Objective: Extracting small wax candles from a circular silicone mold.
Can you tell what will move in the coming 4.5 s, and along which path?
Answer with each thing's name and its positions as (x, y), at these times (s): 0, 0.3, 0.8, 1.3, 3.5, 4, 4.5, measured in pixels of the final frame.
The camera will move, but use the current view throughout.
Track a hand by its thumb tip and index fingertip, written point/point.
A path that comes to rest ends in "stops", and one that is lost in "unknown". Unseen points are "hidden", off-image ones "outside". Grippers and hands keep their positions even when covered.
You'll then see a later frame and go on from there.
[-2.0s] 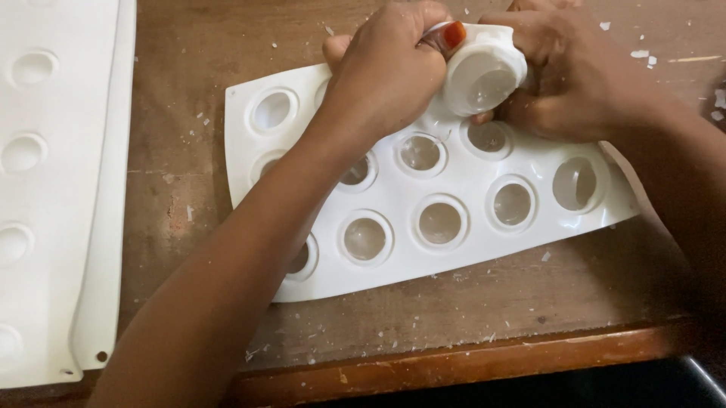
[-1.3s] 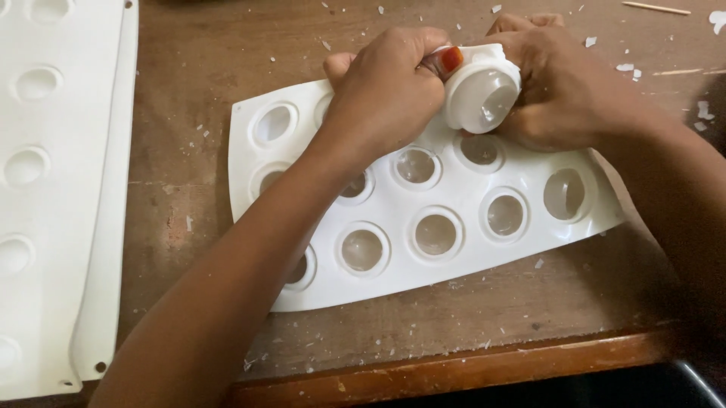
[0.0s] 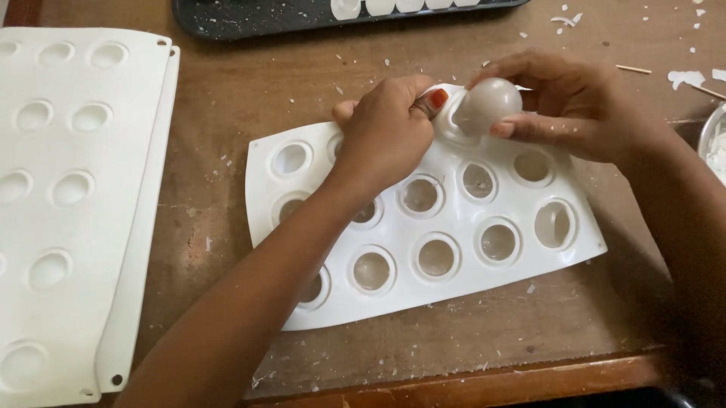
teardrop-shaped wax candle: (491, 105) (516, 83) (515, 69) (509, 69) hidden outside outside
left hand: (417, 115)/(445, 112) (424, 110)/(433, 119) (480, 66)/(465, 68) (490, 64)/(470, 78) unknown
right hand: (506, 131)/(486, 80) (536, 99)/(507, 61) (551, 73)/(502, 41) (548, 61)/(496, 40) (459, 130)/(457, 106) stops

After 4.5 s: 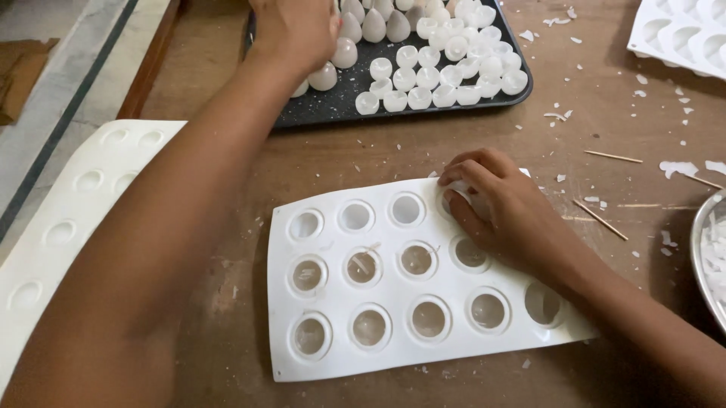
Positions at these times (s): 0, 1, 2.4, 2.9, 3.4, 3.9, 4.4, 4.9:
white silicone mold with round cavities: (417, 266) (412, 266) (405, 254) stops
teardrop-shaped wax candle: (496, 196) (496, 196) (492, 184) (495, 182) (492, 183) (489, 185) (484, 186) (480, 183)
left hand: (333, 25)/(324, 21) (379, 202)/(369, 194) (491, 162)/(486, 156) (479, 150)/(489, 152) (483, 147)/(484, 150) (478, 150)/(483, 150) (476, 152)/(482, 156) (481, 146)/(482, 166)
right hand: (447, 204)/(445, 183) (504, 171)/(502, 154) (487, 210)/(489, 199) (488, 214)/(490, 197) (486, 216)/(493, 190) (487, 219)/(492, 183) (504, 212)/(502, 190) (496, 211)/(495, 181)

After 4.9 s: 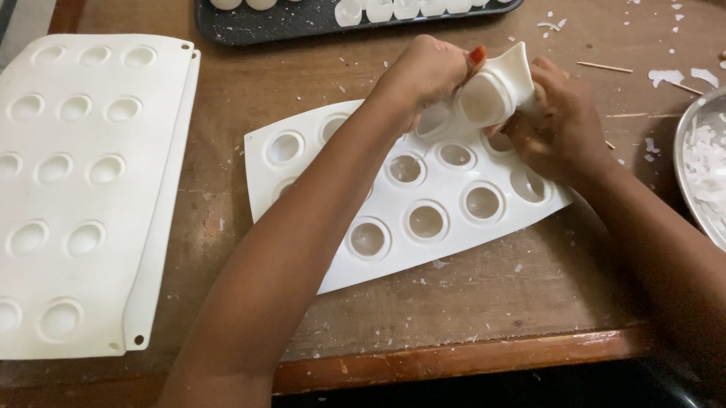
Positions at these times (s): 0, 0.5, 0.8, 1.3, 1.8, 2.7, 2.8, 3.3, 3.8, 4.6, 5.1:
teardrop-shaped wax candle: (481, 99) (481, 102) (481, 102) (479, 106) (475, 115) (476, 114) (475, 114) (492, 95) (503, 98) (529, 75) (591, 22)
left hand: (483, 56)/(483, 80) (482, 64)/(487, 86) (492, 60)/(489, 93) (472, 83)/(483, 97) (472, 94)/(480, 104) (480, 95)/(485, 108) (479, 94)/(484, 107) (473, 74)/(480, 90) (488, 67)/(480, 83) (487, 67)/(475, 90) (499, 92)/(495, 68)
right hand: (496, 128)/(497, 94) (493, 126)/(491, 93) (498, 124)/(491, 92) (502, 129)/(497, 96) (505, 133)/(499, 115) (494, 131)/(488, 113) (490, 133)/(484, 115) (499, 139)/(497, 93) (498, 135)/(499, 74) (527, 100)/(526, 62) (585, 34)/(569, 13)

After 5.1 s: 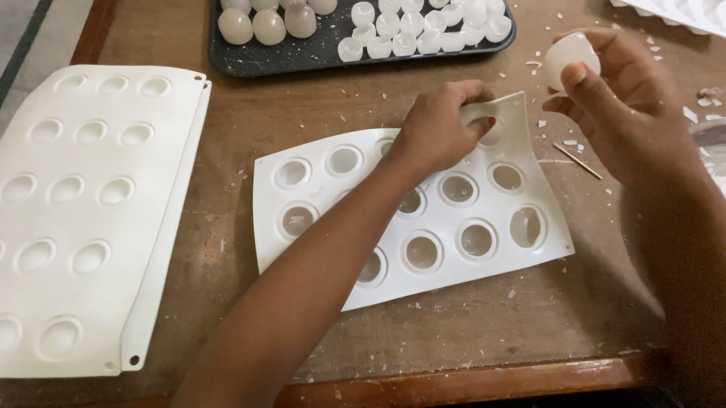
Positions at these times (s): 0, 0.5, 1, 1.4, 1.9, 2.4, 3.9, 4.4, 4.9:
teardrop-shaped wax candle: (571, 62) (553, 77) (509, 99) (393, 39) (289, 37) (259, 50) (225, 67) stops
left hand: (493, 120)/(489, 98) (522, 108)/(506, 51) (514, 67)/(509, 63) (399, 2)/(393, 1) (288, 11)/(285, 11) (253, 30)/(244, 26) (369, 161)/(352, 142) (299, 184)/(252, 203) (329, 179)/(279, 180)
right hand: (568, 72)/(553, 52) (580, 67)/(536, 58) (551, 83)/(483, 99) (523, 111)/(470, 116) (480, 146)/(454, 151) (474, 153)/(453, 158) (494, 145)/(484, 139) (497, 154)/(501, 135) (508, 145)/(525, 110)

